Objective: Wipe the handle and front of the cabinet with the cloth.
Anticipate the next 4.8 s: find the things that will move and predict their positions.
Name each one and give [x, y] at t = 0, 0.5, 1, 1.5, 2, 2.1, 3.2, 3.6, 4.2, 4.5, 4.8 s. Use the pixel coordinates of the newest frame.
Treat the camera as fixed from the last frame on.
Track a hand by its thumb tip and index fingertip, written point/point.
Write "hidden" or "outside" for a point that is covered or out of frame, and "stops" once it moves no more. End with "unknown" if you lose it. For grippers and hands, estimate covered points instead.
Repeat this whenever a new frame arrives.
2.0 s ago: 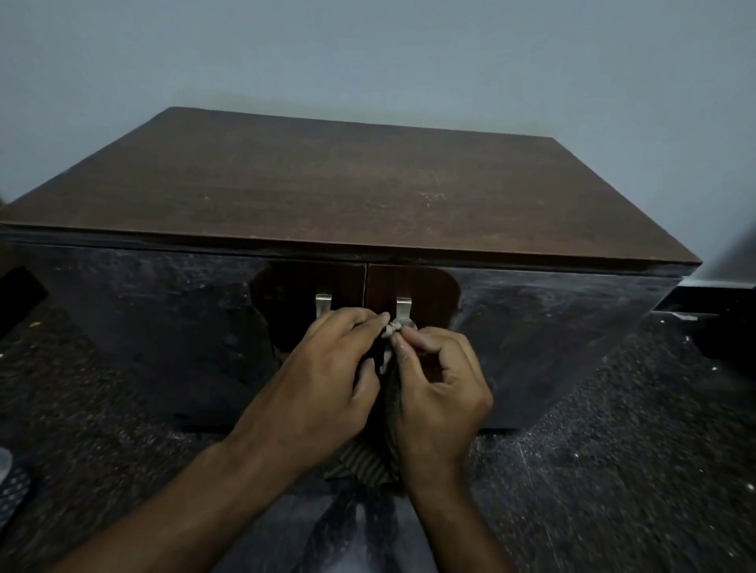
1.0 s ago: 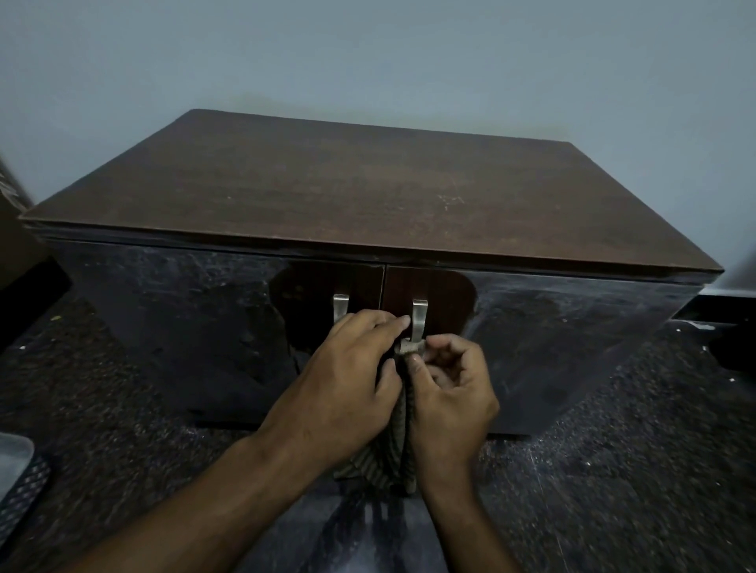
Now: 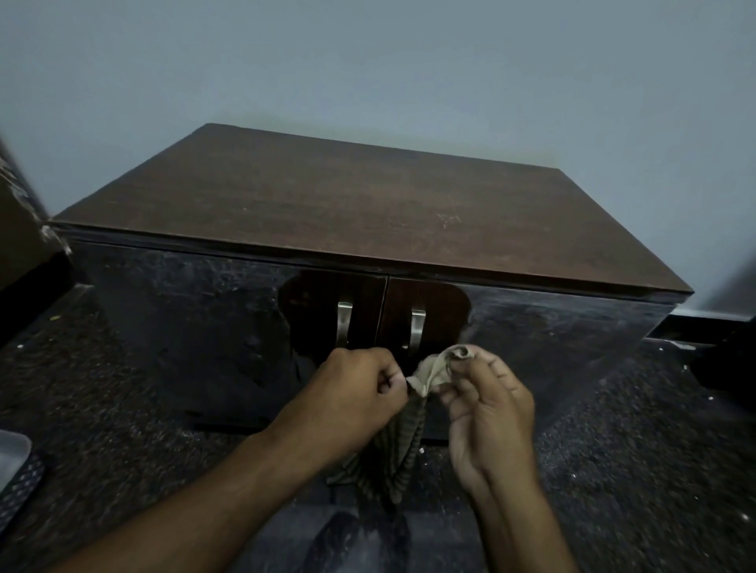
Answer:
striped cloth: [399, 423] [383, 412] [393, 413] [436, 327] [416, 409] [409, 416] [355, 392] [361, 396] [335, 413] [340, 415] [335, 433]
left hand: [406, 379]/[404, 388] [394, 357]/[408, 346] [390, 354]/[408, 342] [386, 326]/[386, 300] [373, 331]/[378, 314] [370, 331]/[376, 319] [333, 306]/[333, 284] [329, 305]/[331, 283] [318, 307]/[324, 285] [326, 308]/[330, 290] [332, 323]/[331, 309]
right hand: [447, 357]/[452, 350] [423, 377]/[406, 374] [402, 367]/[415, 336] [447, 327]/[449, 308] [427, 351]/[434, 353] [424, 361]/[431, 364] [369, 295]/[367, 280] [382, 308]/[378, 295] [353, 363]/[343, 342] [358, 327]/[353, 309] [348, 366]/[339, 360]

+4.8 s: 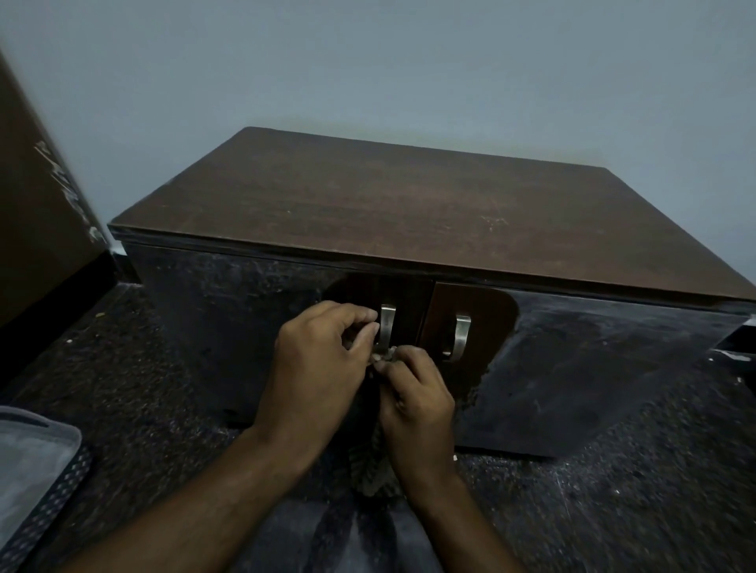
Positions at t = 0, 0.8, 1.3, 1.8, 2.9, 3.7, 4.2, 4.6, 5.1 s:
striped cloth: [376, 439] [381, 426] [378, 422] [369, 435] [358, 429] [383, 434] [424, 396] [437, 395] [432, 405]
left hand: [376, 328]/[375, 313] [385, 336]/[382, 329] [384, 336]/[381, 327] [365, 326]/[361, 317] [335, 311]/[342, 303] [371, 323]/[380, 321] [371, 335]/[391, 365] [404, 468]/[410, 438] [402, 373]/[421, 385]
right hand: [387, 371]/[379, 365] [404, 352]/[403, 337] [408, 338]/[399, 324] [382, 371]/[387, 365] [366, 335]/[365, 313] [402, 370]/[401, 365] [457, 323]/[466, 312] [462, 315]/[473, 306] [436, 410]/[415, 418]

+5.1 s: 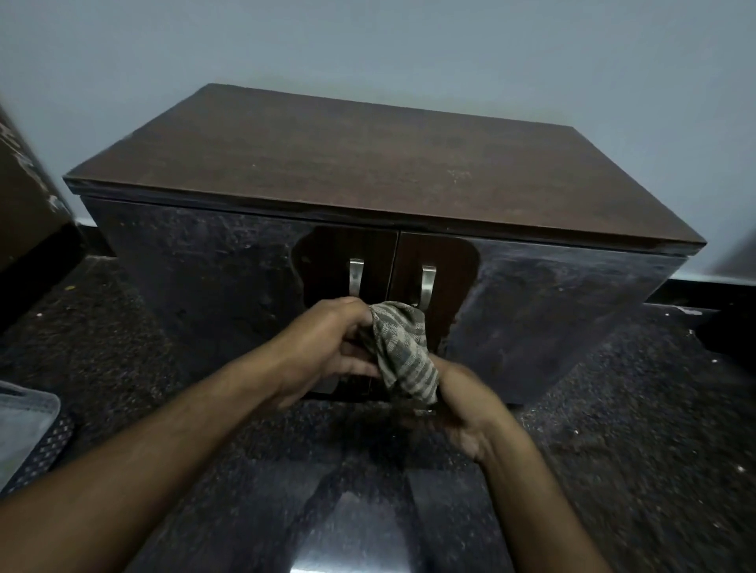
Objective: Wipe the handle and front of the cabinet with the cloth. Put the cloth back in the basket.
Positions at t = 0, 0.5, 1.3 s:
striped cloth: [402, 352] [381, 360] outside
left hand: [371, 322]/[390, 333] [355, 326]/[354, 336] outside
right hand: [406, 358]/[388, 367] [381, 347]/[360, 338] outside

